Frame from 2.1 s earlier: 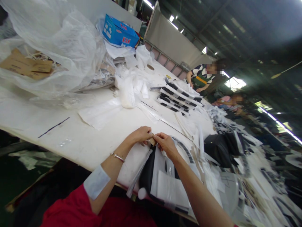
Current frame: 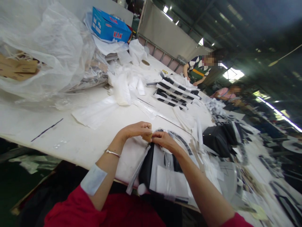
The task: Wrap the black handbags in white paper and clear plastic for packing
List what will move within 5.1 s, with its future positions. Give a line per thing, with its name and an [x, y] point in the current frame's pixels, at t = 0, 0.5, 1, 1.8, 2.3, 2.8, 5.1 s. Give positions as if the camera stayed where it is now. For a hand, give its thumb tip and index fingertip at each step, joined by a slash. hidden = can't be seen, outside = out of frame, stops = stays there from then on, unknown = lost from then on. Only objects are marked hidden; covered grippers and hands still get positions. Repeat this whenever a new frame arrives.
black handbag wrapped in white paper: [165, 170] [171, 173] [178, 177] [188, 186] [181, 179] [179, 173] [185, 83]
left hand: [152, 135]/[150, 134] [155, 133]/[149, 135] [159, 142]/[154, 143] [164, 171]/[165, 153] [157, 186]/[165, 166] [148, 180]/[166, 175] unknown
right hand: [152, 141]/[149, 140] [177, 142]/[173, 140] [184, 186]/[179, 174] [203, 225]/[185, 214] [199, 216]/[187, 210] [198, 205]/[186, 195] [192, 84]/[188, 88]

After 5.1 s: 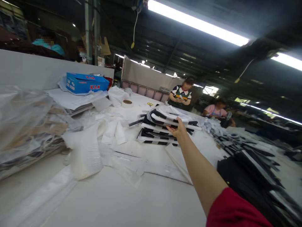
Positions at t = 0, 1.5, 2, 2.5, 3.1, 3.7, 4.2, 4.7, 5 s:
black handbag wrapped in white paper: [169, 119] [175, 117] stops
black handbag with gold clasp: [252, 173] [251, 162] [276, 163] outside outside hidden outside outside outside
right hand: [177, 118]/[174, 122] [254, 176]/[264, 164] outside outside unknown

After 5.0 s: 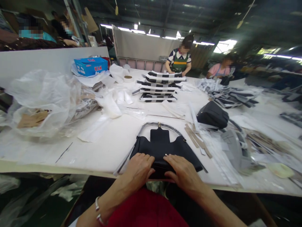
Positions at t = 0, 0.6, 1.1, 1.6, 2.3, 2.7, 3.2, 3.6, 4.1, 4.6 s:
black handbag with gold clasp: [161, 154] [163, 148] [164, 149] [164, 151] [165, 151] [165, 150] [163, 149] stops
left hand: [153, 169]/[154, 165] [159, 160]/[163, 156] [163, 162]/[166, 156] [161, 163]/[167, 158] [159, 165]/[167, 158] [167, 172]/[167, 159] [158, 157]/[161, 146] unknown
right hand: [170, 171]/[164, 159] [170, 162]/[167, 153] [176, 164]/[170, 153] [177, 163]/[169, 159] [178, 163]/[169, 158] [169, 171]/[166, 158] [164, 175]/[165, 156] [159, 156]/[164, 128] [167, 149]/[173, 136] [168, 156]/[172, 146]

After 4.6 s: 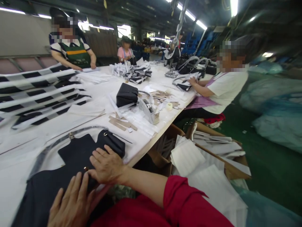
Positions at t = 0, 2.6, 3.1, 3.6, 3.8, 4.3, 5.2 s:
black handbag with gold clasp: [71, 177] [89, 167] [81, 173] [83, 173] [85, 171] [86, 169] [87, 168]
white wrapping paper sheet: hidden hidden [60, 168] [70, 165] [75, 162] [75, 164] [73, 169]
left hand: [92, 194]/[88, 177] [101, 190]/[96, 176] [94, 199]/[89, 185] [89, 202]/[87, 188] [86, 202]/[85, 189] [85, 203]/[85, 189] [86, 203]/[87, 189]

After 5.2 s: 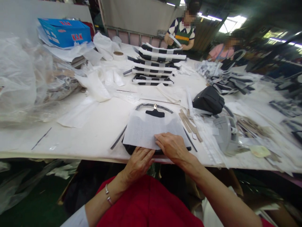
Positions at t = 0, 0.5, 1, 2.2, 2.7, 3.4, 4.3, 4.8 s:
left hand: [152, 159]/[156, 151] [150, 159]/[156, 152] [158, 169]/[167, 166] [155, 143]/[158, 140] [155, 144]/[157, 142] [155, 145]/[159, 140] [155, 144]/[156, 140] [157, 129]/[160, 130]
right hand: [158, 142]/[158, 141] [160, 143]/[156, 137] [160, 145]/[155, 138] [160, 138]/[158, 140] [160, 137]/[160, 140] [160, 143]/[157, 139] [152, 134]/[149, 126] [154, 135]/[148, 127]

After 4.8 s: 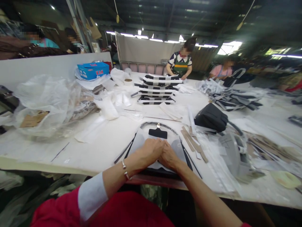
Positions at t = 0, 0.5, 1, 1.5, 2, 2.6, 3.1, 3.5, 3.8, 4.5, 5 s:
left hand: [158, 146]/[160, 146] [155, 142]/[154, 140] [154, 139]/[152, 140] [151, 138]/[147, 127] [149, 140]/[152, 138] [145, 140]/[152, 141] [147, 141]/[153, 142] [146, 141]/[153, 143] [147, 141]/[153, 143] [152, 168]/[160, 166] [155, 169]/[159, 167]
right hand: [155, 152]/[150, 143] [158, 146]/[157, 139] [158, 143]/[159, 144] [157, 142]/[161, 144] [164, 141]/[171, 130] [160, 149]/[157, 144] [161, 157]/[155, 156] [160, 160]/[155, 157] [157, 162]/[155, 157] [159, 163]/[156, 156] [159, 162]/[156, 159]

